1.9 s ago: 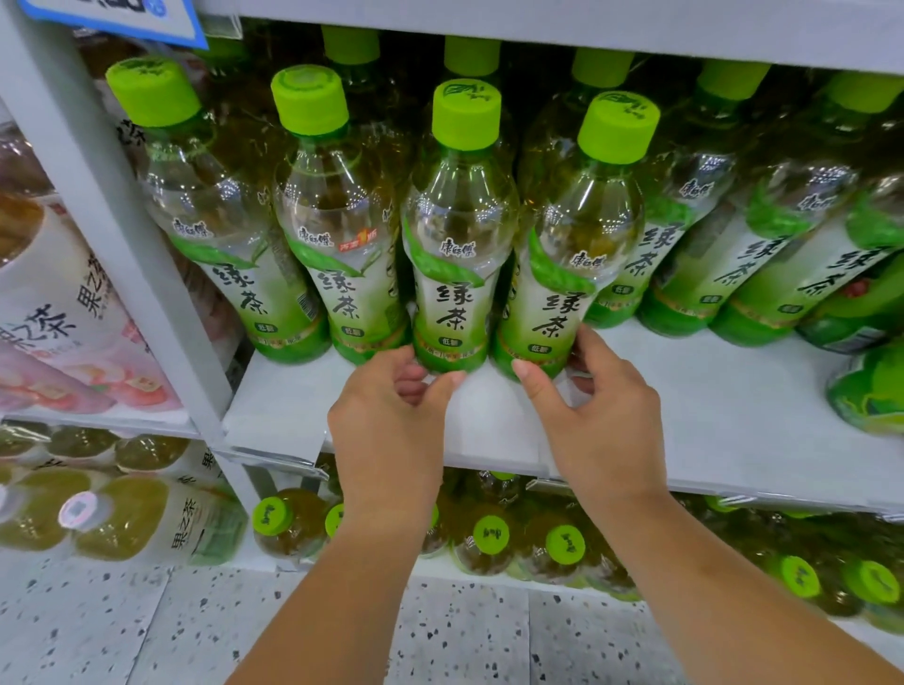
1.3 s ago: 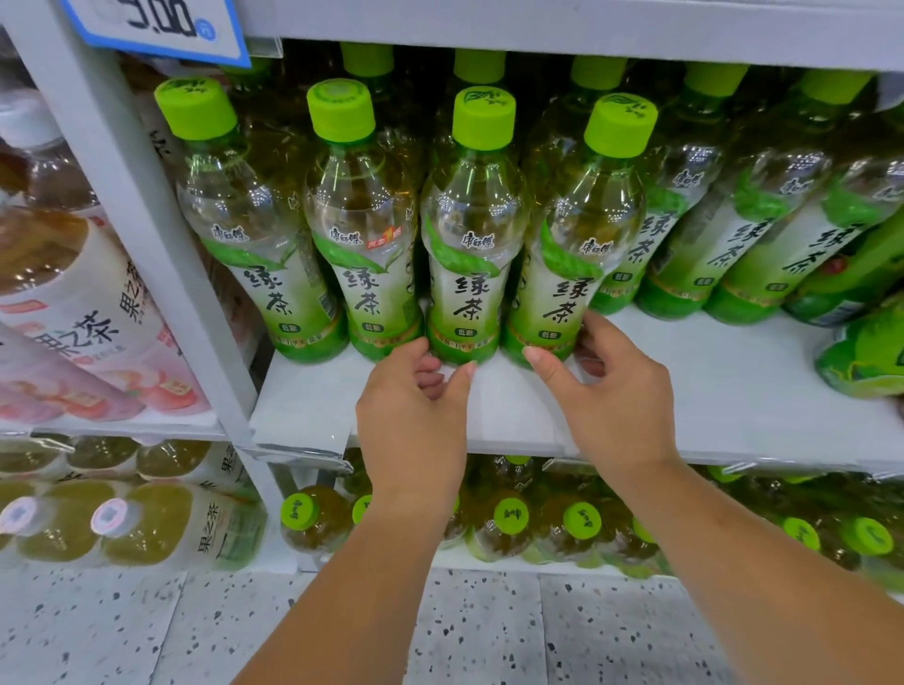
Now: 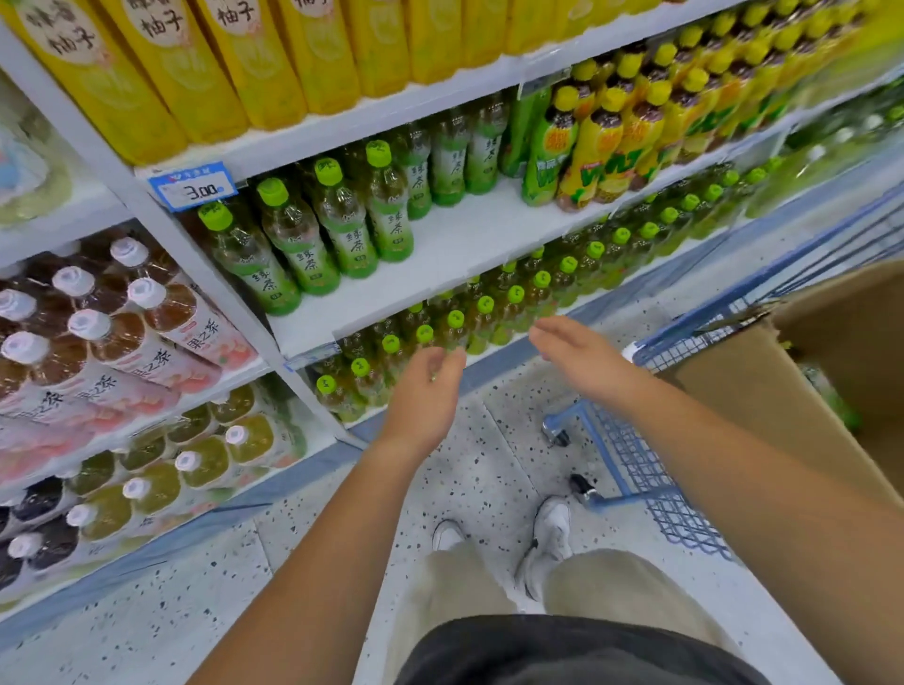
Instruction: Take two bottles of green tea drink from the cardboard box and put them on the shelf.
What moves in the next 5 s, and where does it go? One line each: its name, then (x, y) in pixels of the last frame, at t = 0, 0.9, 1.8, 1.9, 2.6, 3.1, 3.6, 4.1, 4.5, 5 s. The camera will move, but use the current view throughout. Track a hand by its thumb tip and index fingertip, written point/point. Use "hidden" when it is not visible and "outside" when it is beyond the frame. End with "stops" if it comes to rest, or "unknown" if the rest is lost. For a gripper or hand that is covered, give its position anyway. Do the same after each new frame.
green tea bottle: hidden hidden (837, 396) (837, 396) (754, 398) (734, 403) (742, 412) (816, 399) outside outside
green tea bottle: hidden (794, 398) (794, 398) (794, 398) (794, 398) (795, 400) (802, 394) (879, 378) outside outside
left hand: (462, 345)/(451, 344) outside outside outside/(874, 387) (784, 412)/(736, 406) (765, 419)/(724, 414) (767, 426)/(748, 420) (858, 413)/(812, 410) outside/(889, 399) outside
right hand: (537, 327)/(538, 317) outside outside outside (811, 404)/(809, 402) (794, 415)/(797, 404) (802, 408)/(792, 399) (878, 394)/(863, 387) outside outside

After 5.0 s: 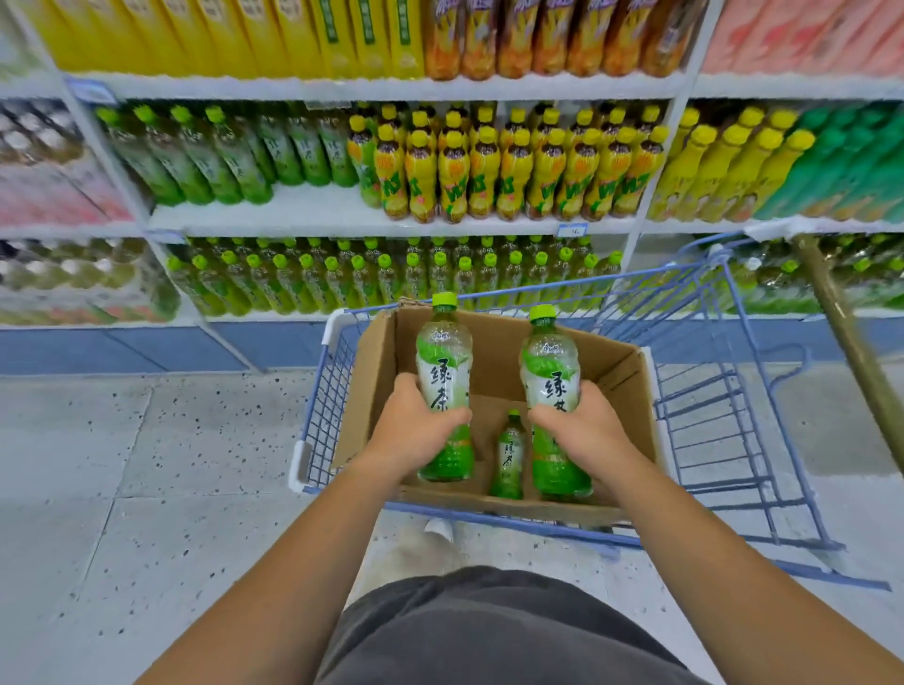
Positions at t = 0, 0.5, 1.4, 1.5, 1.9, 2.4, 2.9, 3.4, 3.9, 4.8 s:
green tea bottle: (445, 386) (281, 396) outside outside (117, 174) (213, 150) (251, 157) (261, 161) (262, 149) (265, 147)
green tea bottle: (552, 400) (447, 361) (74, 276) (104, 244) (215, 191) (267, 157) (289, 155) (302, 163) (304, 153) (306, 150)
left hand: (469, 411)/(434, 388) (335, 409)/(280, 395) outside (5, 304)/outside (156, 210)/(140, 187) (244, 181)/(230, 167) (275, 184)/(262, 167) (281, 201)/(270, 183) (285, 189)/(270, 205) (285, 192)/(277, 205)
right hand: (527, 410)/(545, 394) (418, 375)/(434, 350) (65, 289)/(87, 267) (97, 261)/(115, 242) (211, 208)/(224, 198) (265, 176)/(275, 168) (284, 178)/(294, 162) (296, 202)/(307, 182) (299, 194)/(313, 180) (301, 193)/(320, 182)

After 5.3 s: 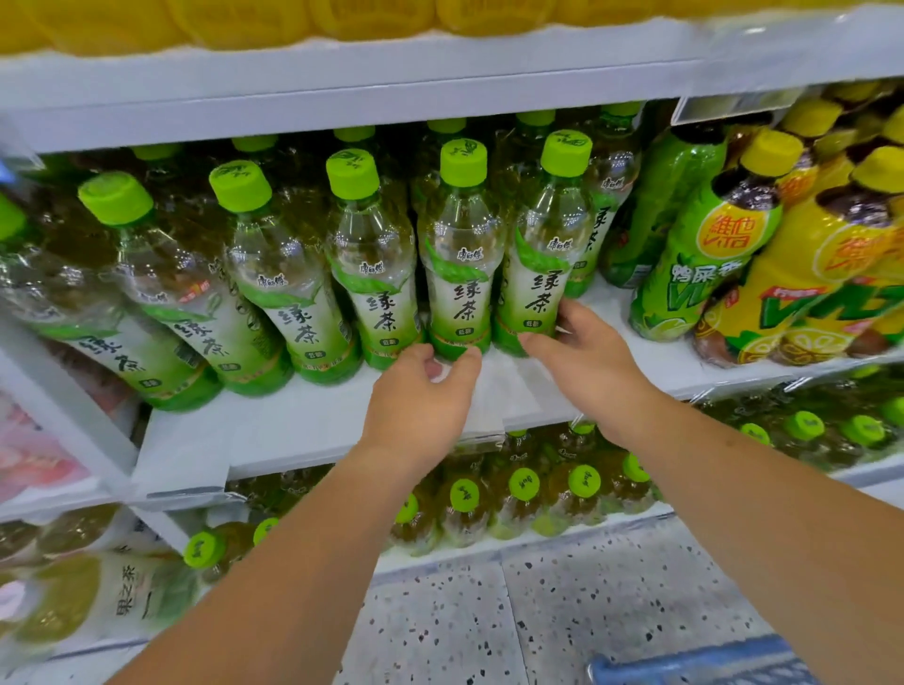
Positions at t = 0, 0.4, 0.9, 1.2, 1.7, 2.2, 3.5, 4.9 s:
left hand: (472, 343)/(438, 344) (481, 398)/(451, 378) (541, 679)/(482, 541) unknown
right hand: (518, 338)/(527, 303) (547, 390)/(560, 375) (691, 679)/(678, 578) unknown

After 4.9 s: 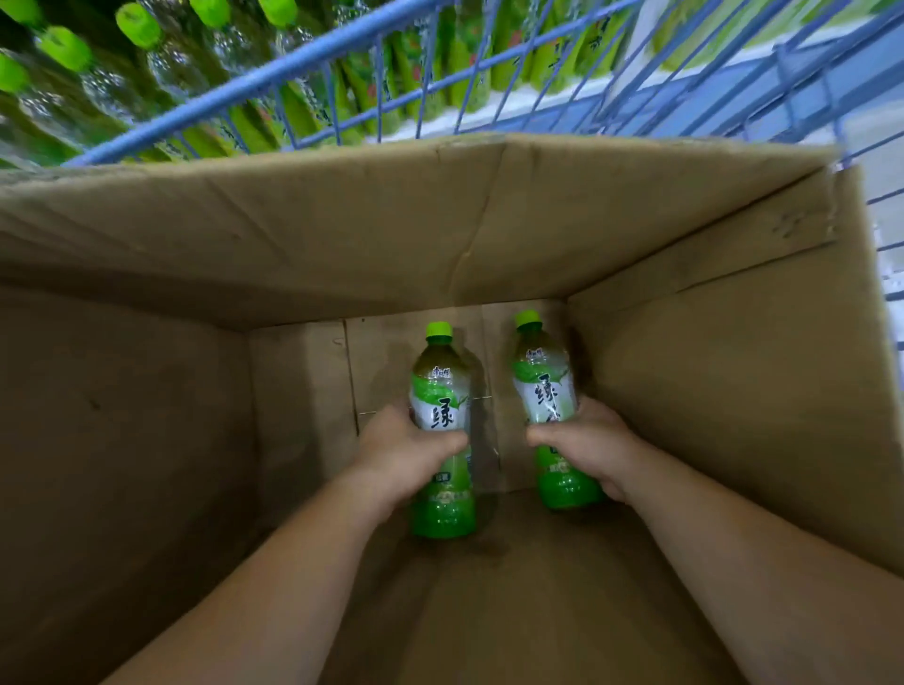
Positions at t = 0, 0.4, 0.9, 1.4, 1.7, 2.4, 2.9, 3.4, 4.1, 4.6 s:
green tea bottle: (441, 428) (384, 457) hidden hidden hidden hidden hidden hidden outside outside
green tea bottle: (548, 408) (576, 444) outside hidden hidden hidden hidden outside outside outside
left hand: (458, 443)/(442, 431) (418, 475)/(375, 449) unknown
right hand: (521, 443)/(534, 429) (540, 500)/(557, 474) outside unknown

